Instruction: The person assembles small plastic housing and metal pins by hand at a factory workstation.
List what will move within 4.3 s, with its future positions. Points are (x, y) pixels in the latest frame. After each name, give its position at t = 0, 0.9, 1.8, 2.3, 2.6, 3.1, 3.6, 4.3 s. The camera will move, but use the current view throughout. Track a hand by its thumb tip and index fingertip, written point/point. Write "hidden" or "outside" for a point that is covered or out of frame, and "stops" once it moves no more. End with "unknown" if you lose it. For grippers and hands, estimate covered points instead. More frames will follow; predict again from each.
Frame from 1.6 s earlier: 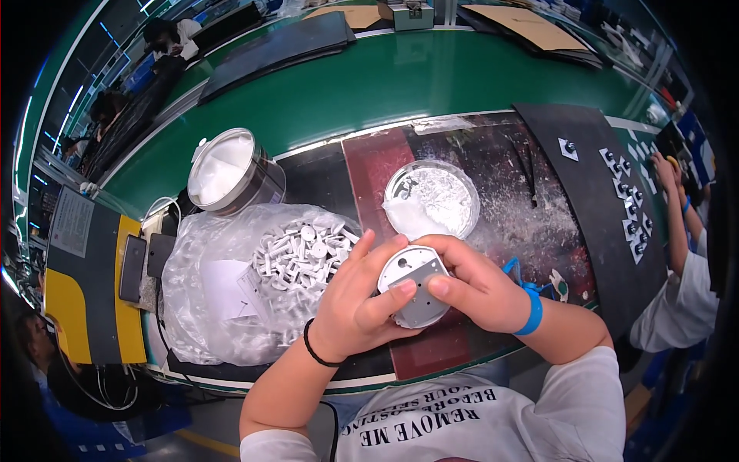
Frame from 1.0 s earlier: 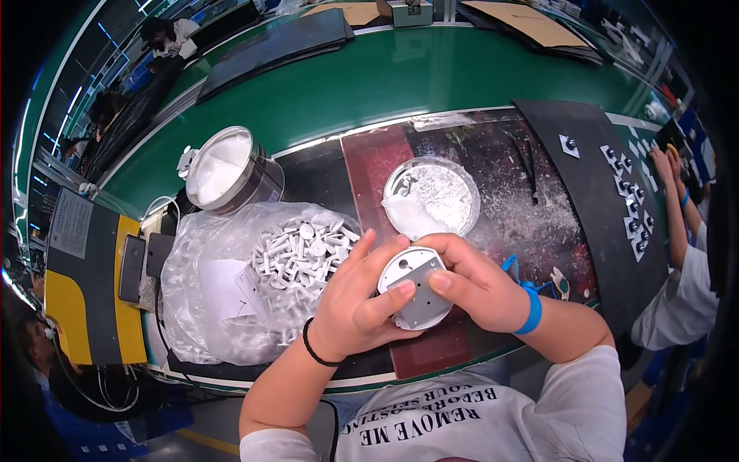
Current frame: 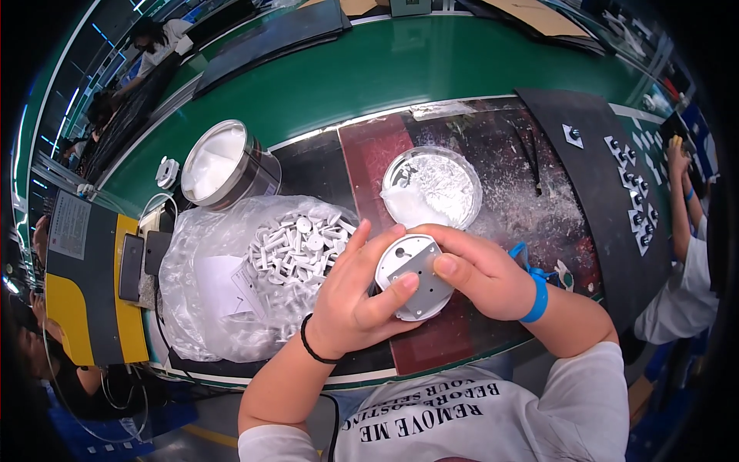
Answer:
round white plastic housing: (413, 276) (412, 277) (291, 235) (293, 215) (309, 216) (357, 246) (361, 252) hidden
square grey metal plate: (420, 283) (418, 283) (292, 234) (287, 207) (304, 210) (355, 244) (361, 254) hidden
right hand: (440, 263)/(409, 238) (434, 265)/(407, 241) (412, 257)/(399, 227) (350, 264)/(354, 252) (388, 271)/(381, 258) (461, 200)/(457, 192) (458, 206)/(449, 202) (461, 202)/(453, 193)

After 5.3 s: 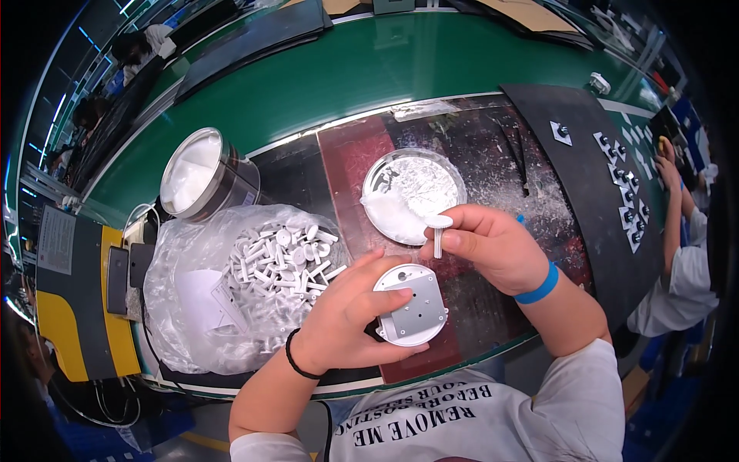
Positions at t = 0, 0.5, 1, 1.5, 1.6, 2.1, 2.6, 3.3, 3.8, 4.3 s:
round white plastic housing: (410, 304) (416, 307) (414, 304) (397, 277) (397, 274) (374, 83) (283, 70) (141, 173) stops
square grey metal plate: (413, 307) (420, 310) (420, 306) (405, 286) (405, 284) (372, 70) (305, 58) (153, 159) stops
white gear-headed pin: (438, 232) (426, 250) (427, 261) (391, 257) (392, 254) (363, 43) (290, 47) (142, 152) stops
round white plastic housing: (599, 83) (599, 83) (599, 83) (599, 83) (599, 83) (599, 83) (599, 83) (554, 62) (540, 54) (357, 239)
left hand: (417, 344)/(420, 290) (420, 347)/(419, 293) (421, 346)/(414, 289) (411, 321)/(402, 281) (407, 317)/(396, 280) (401, 290)/(385, 256) (386, 285)/(386, 272) (381, 290)/(381, 277) (386, 294)/(390, 272) (405, 305)/(376, 246)
right hand: (443, 239)/(423, 234) (427, 258)/(408, 252) (431, 262)/(411, 250) (415, 304)/(406, 233) (413, 303)/(402, 237) (445, 84)/(453, 75) (413, 67)/(428, 64) (520, 80)/(524, 70) (527, 83)/(532, 70) (434, 276)/(385, 235)

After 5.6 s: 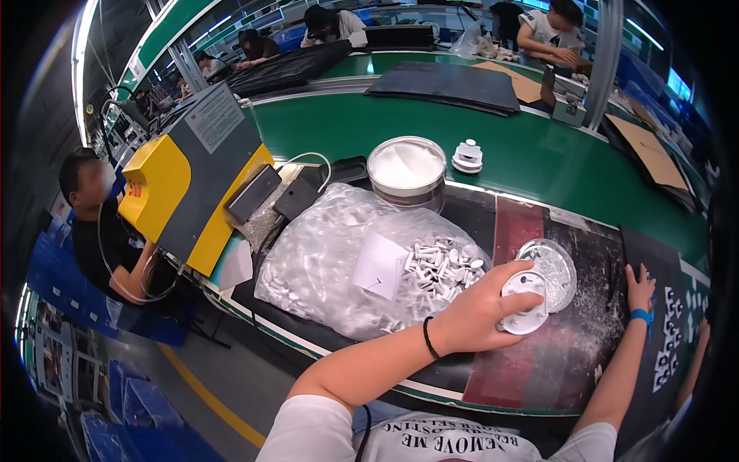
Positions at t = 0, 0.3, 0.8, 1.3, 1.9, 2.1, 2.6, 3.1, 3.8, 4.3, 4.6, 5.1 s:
round white plastic housing: (523, 303) (525, 297) (532, 302) (539, 307) (534, 308) (530, 313) (528, 320) (522, 304) (484, 255) (512, 264) stops
square grey metal plate: hidden hidden (601, 261) (547, 308) (535, 314) (537, 318) (537, 324) (534, 302) (489, 239) (516, 261) stops
white gear-headed pin: hidden hidden hidden hidden hidden hidden hidden hidden hidden (557, 275) (543, 282) (543, 287)
left hand: (518, 330)/(540, 301) (516, 327)/(538, 298) (520, 333)/(533, 277) (521, 342)/(540, 281) (513, 347)/(535, 313) (513, 351)/(539, 318) (513, 357)/(543, 322) (510, 346)/(535, 300) (500, 275)/(482, 229) (502, 299)/(503, 254) (503, 304)/(504, 259) (502, 304)/(506, 260)
right hand: (628, 269)/(643, 264) (629, 270)/(641, 265) (604, 265)/(601, 248) (542, 309)/(538, 290) (535, 313)/(544, 282) (536, 316)/(526, 292) (539, 318)/(528, 302) (545, 307)/(534, 291) (483, 308)/(481, 301) (572, 276)/(571, 269) (554, 294)/(553, 288) (554, 295)/(551, 291)

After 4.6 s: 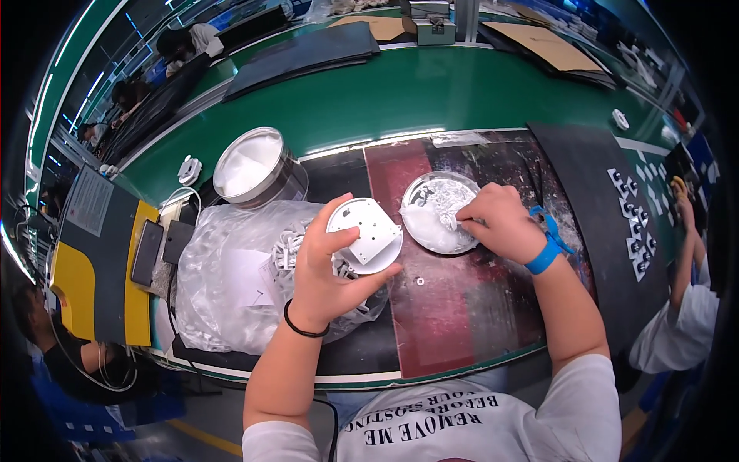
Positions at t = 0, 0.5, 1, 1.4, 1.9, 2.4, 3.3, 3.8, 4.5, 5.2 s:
round white plastic housing: (365, 236) (365, 236) (368, 237) (370, 238) (376, 243) (421, 285) (389, 305) (376, 302) (378, 287) (409, 274)
square grey metal plate: (368, 232) (369, 232) (371, 233) (372, 234) (380, 241) (427, 287) (397, 302) (382, 303) (384, 286) (416, 280)
white gear-headed pin: (449, 219) (451, 225) (451, 221) (449, 210) (452, 214) (439, 232) (430, 239) (422, 248) (422, 233) (417, 244)
right hand: (467, 227)/(463, 221) (468, 229)/(463, 226) (468, 223)/(463, 223) (464, 214)/(460, 204) (459, 222)/(443, 217) (443, 238)/(426, 227) (458, 233)/(448, 222) (445, 249)/(435, 221) (470, 234)/(465, 201) (462, 247)/(437, 240)

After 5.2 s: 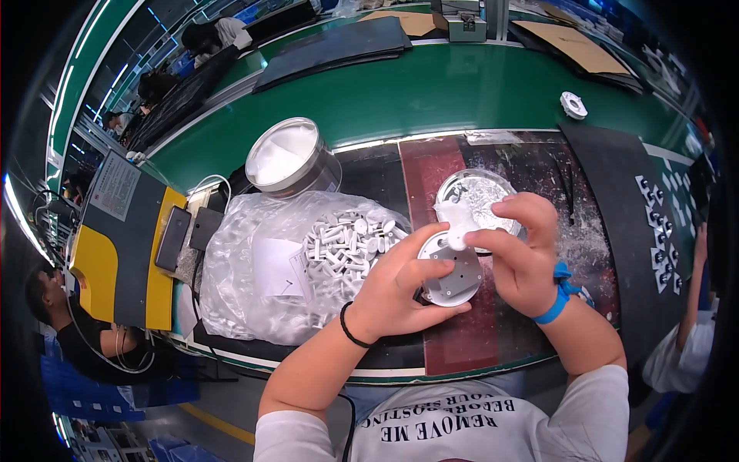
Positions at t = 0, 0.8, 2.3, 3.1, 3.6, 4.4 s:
round white plastic housing: (449, 269) (423, 266) (363, 108) stops
square grey metal plate: (456, 275) (425, 277) (362, 99) stops
white gear-headed pin: (458, 239) (427, 240) (358, 90) stops
round white plastic housing: (573, 105) (573, 105) (531, 94) (461, 280) (438, 269) (467, 262)
left hand: (462, 308)/(452, 262) (468, 293)/(455, 252) (456, 270)/(455, 251) (472, 309)/(490, 271) (456, 292)/(468, 251) (444, 296)/(450, 253)
right hand: (497, 246)/(474, 238) (479, 257)/(472, 201) (533, 98)/(533, 81) (515, 260)/(472, 236) (623, 192)/(635, 180) (597, 194)/(607, 181)

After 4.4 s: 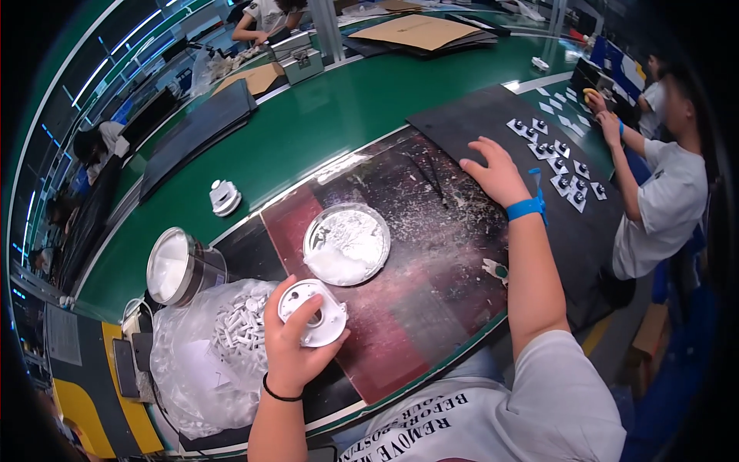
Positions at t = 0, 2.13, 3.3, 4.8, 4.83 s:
metal plate with black knob: (577, 199) (519, 193) (505, 176) stops
right hand: (465, 164)/(472, 145) (525, 181)/(511, 160) (502, 119)/(502, 129) (513, 119)/(510, 119) (514, 125)/(511, 120)

